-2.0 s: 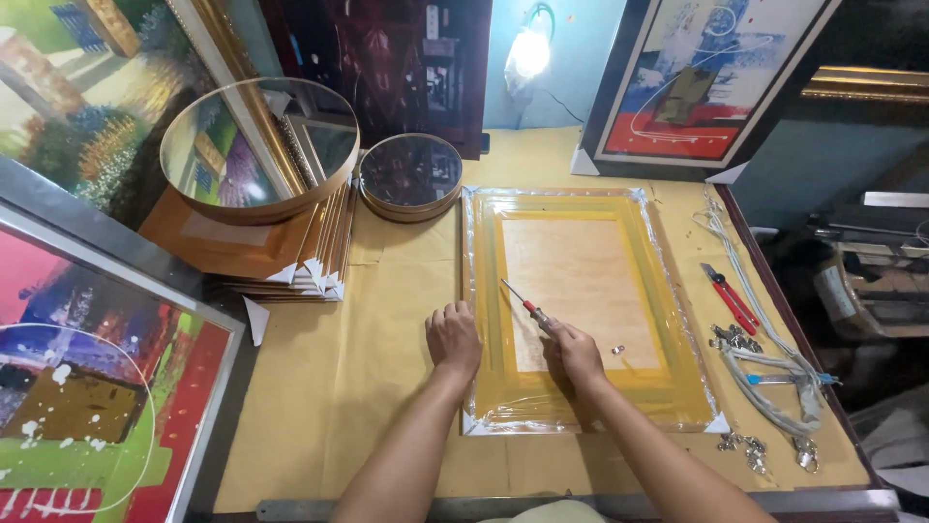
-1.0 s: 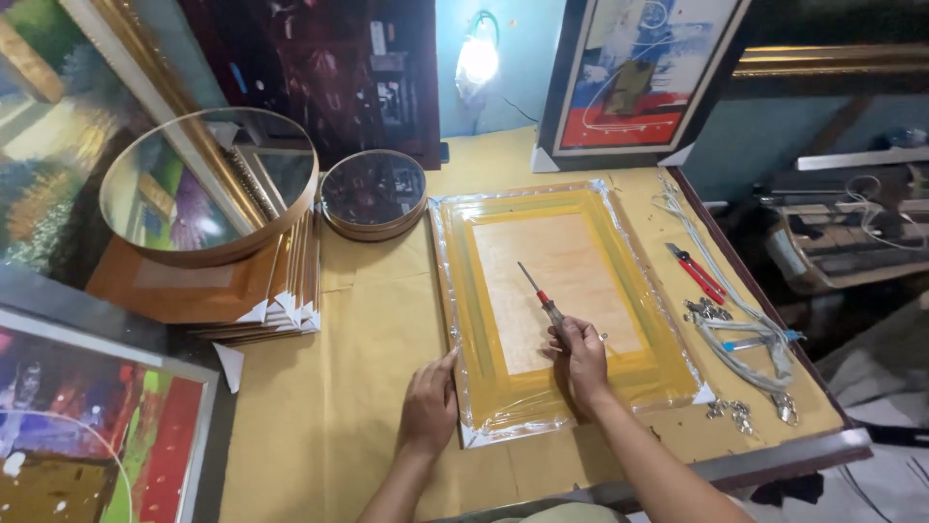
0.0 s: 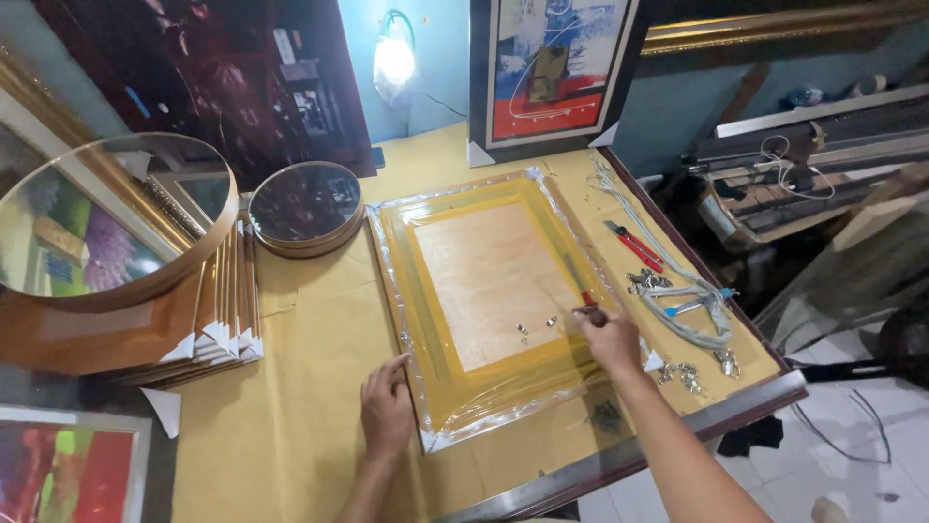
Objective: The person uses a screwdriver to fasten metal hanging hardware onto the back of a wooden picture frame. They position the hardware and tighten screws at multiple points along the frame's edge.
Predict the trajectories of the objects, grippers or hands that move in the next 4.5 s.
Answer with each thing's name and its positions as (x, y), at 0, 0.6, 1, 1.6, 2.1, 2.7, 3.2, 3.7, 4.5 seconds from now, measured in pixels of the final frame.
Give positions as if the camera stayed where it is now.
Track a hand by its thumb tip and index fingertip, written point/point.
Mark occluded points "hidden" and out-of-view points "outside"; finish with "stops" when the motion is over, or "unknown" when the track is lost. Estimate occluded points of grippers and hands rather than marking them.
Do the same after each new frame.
red-handled screwdriver: (589, 304) (549, 313) (548, 302) (523, 319) (522, 316) (526, 300) (523, 312) (525, 313) (543, 307)
small metal hanger clip: (552, 321) (552, 321) (552, 321) (531, 333) (516, 331) (518, 334) (524, 331) (528, 331) (536, 327)
left hand: (394, 388)/(407, 358) (524, 342)/(523, 326) (521, 342)/(522, 333) (525, 338)/(518, 331) (510, 343)/(501, 331) (508, 341)/(505, 329) (510, 345)/(512, 332) (519, 347)/(518, 332) (526, 338)/(523, 329)
right hand: (578, 316)/(578, 326) (558, 329)/(554, 318) (551, 327)/(547, 320) (524, 341)/(526, 335) (532, 333)/(527, 328) (521, 328)/(516, 319) (519, 338)/(517, 331) (521, 343)/(515, 331) (529, 329)/(531, 332)

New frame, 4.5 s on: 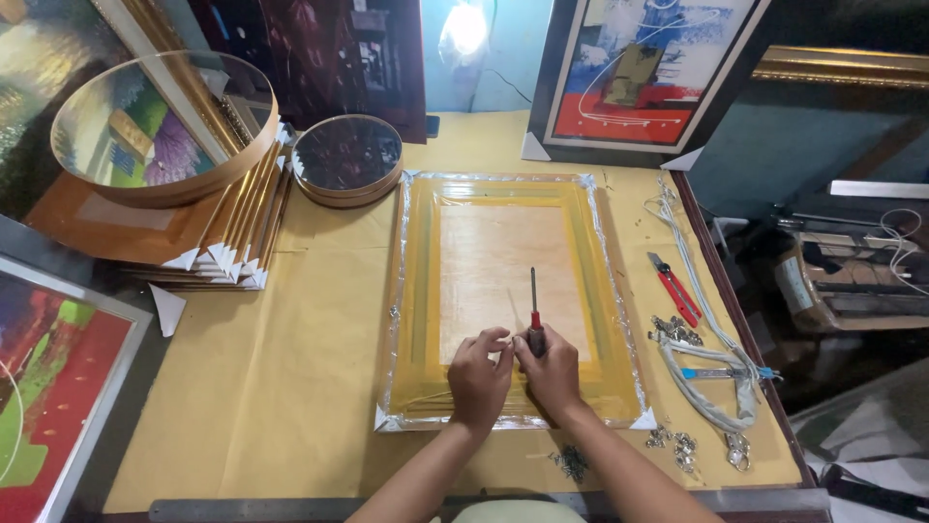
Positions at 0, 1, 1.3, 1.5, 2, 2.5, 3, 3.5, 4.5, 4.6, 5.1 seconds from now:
red-handled screwdriver: (536, 321) (542, 318) (531, 316) (545, 298) (541, 308) (534, 309) (527, 323) (506, 335) (535, 315) stops
right hand: (513, 340)/(516, 343) (548, 340)/(552, 348) (526, 339)/(538, 348) (518, 325)/(524, 327) (511, 332)/(513, 320) (506, 338)/(510, 327) (511, 350)/(516, 343) (513, 351)/(518, 357) (507, 342)/(508, 327) stops

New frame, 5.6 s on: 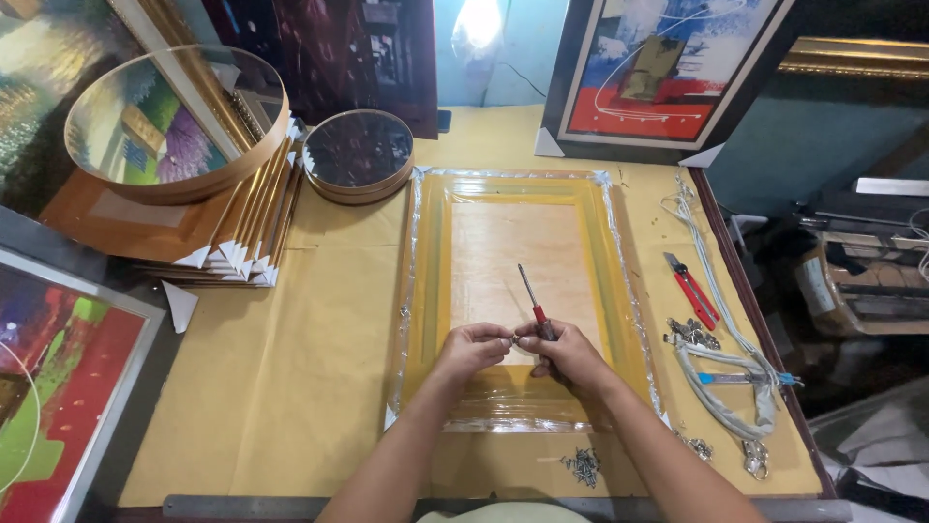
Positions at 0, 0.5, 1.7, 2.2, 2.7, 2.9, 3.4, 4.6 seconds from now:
red-handled screwdriver: (540, 315) (530, 323) (532, 330) (528, 328) (534, 323) (536, 319) (580, 307) (590, 442)
small metal hanger clip: (515, 338) (514, 342) (514, 348) (513, 345) (515, 341) (515, 339) (516, 340) (560, 439)
left hand: (512, 346)/(510, 333) (510, 344)/(497, 328) (509, 349)/(496, 331) (515, 350)/(498, 325) (510, 339)/(489, 324) (511, 353)/(494, 324) (516, 346)/(518, 338) (554, 448)/(563, 435)
right hand: (515, 343)/(516, 333) (517, 345)/(512, 336) (515, 355)/(516, 348) (513, 354)/(512, 348) (518, 342)/(518, 341) (516, 342)/(520, 343) (557, 316)/(556, 319) (595, 458)/(593, 457)

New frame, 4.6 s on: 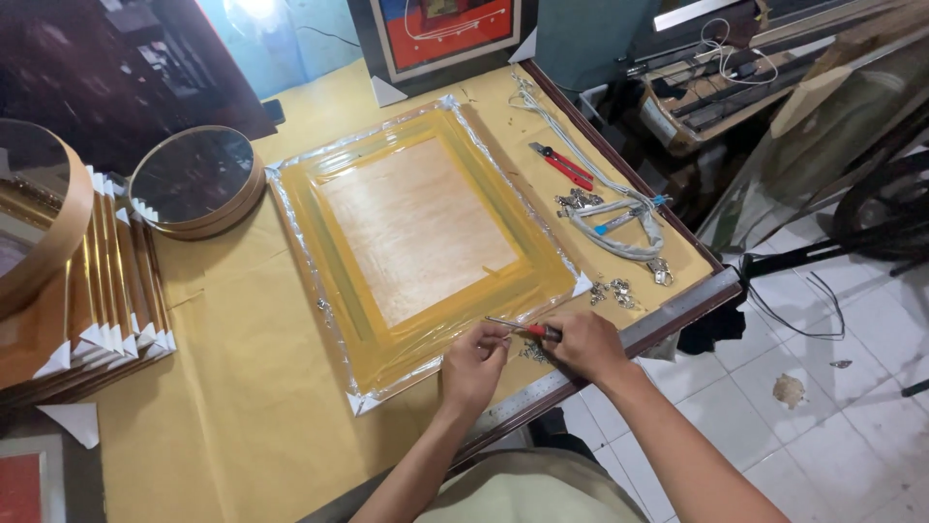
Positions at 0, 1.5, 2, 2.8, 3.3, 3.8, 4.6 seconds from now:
red-handled screwdriver: (534, 330) (555, 235) (519, 226) (510, 232) (512, 238) (405, 256) (556, 217)
small metal hanger clip: (505, 338) (521, 285) (488, 253) (485, 258) (497, 262) (430, 303) (480, 258)
left hand: (503, 348)/(507, 334) (523, 289)/(514, 284) (491, 258)/(482, 256) (481, 265)/(482, 256) (498, 267)/(496, 260) (433, 307)/(430, 307) (481, 262)/(479, 260)
right hand: (543, 341)/(542, 340) (543, 258)/(533, 253) (501, 253)/(496, 248) (489, 259)/(487, 250) (500, 266)/(499, 258) (430, 271)/(404, 250) (578, 229)/(555, 209)

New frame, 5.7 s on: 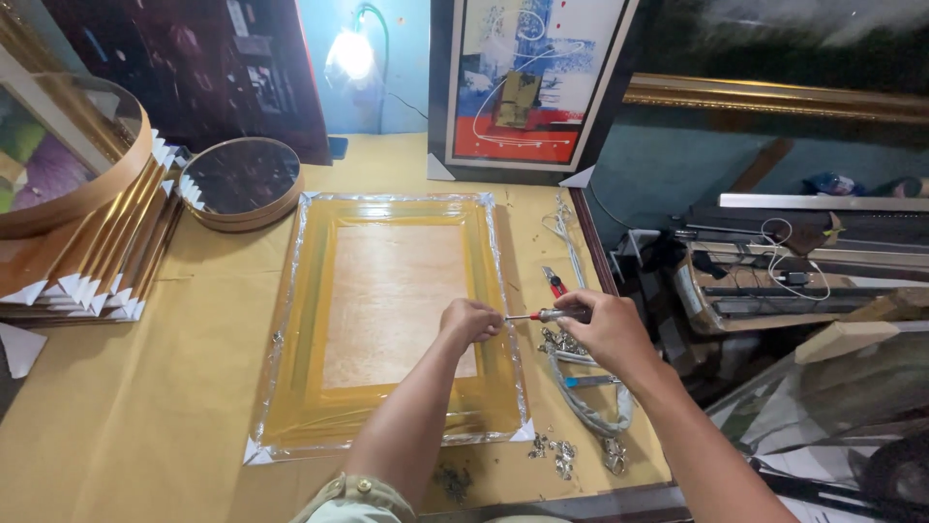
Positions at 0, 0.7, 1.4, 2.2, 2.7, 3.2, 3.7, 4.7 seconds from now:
red-handled screwdriver: (541, 315) (539, 309) (533, 310) (521, 300) (517, 300) (527, 301) stops
right hand: (561, 326)/(554, 308) (556, 316)/(547, 303) (548, 316)/(535, 309) (538, 298)/(529, 299) (520, 299)/(520, 302) (541, 294)/(535, 280) (521, 285)/(540, 295) (550, 304)/(523, 291)

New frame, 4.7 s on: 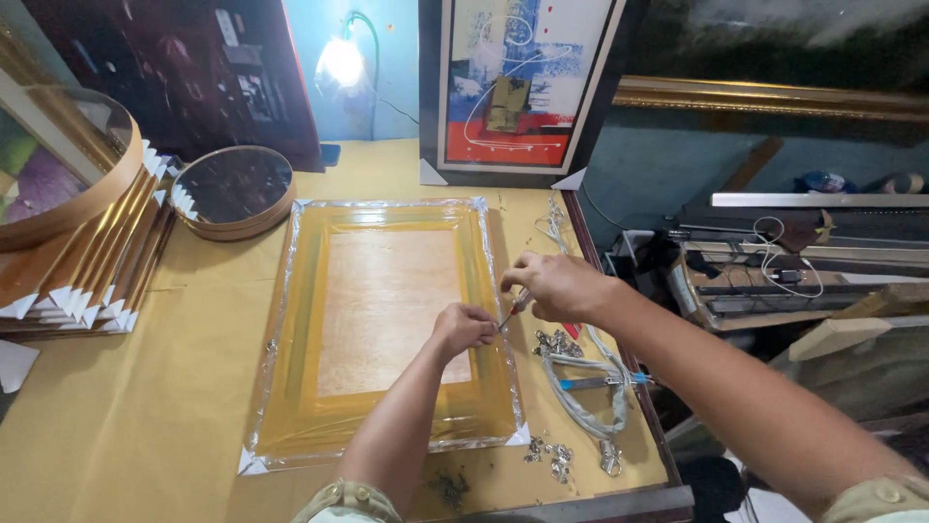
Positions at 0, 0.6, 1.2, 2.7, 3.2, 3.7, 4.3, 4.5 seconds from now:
right hand: (541, 306)/(514, 293) (510, 282)/(535, 301) (529, 287)/(515, 300) (536, 283)/(514, 302) (513, 273)/(534, 276) (518, 269)/(530, 284) (536, 283)/(521, 295) (515, 274)/(528, 285)

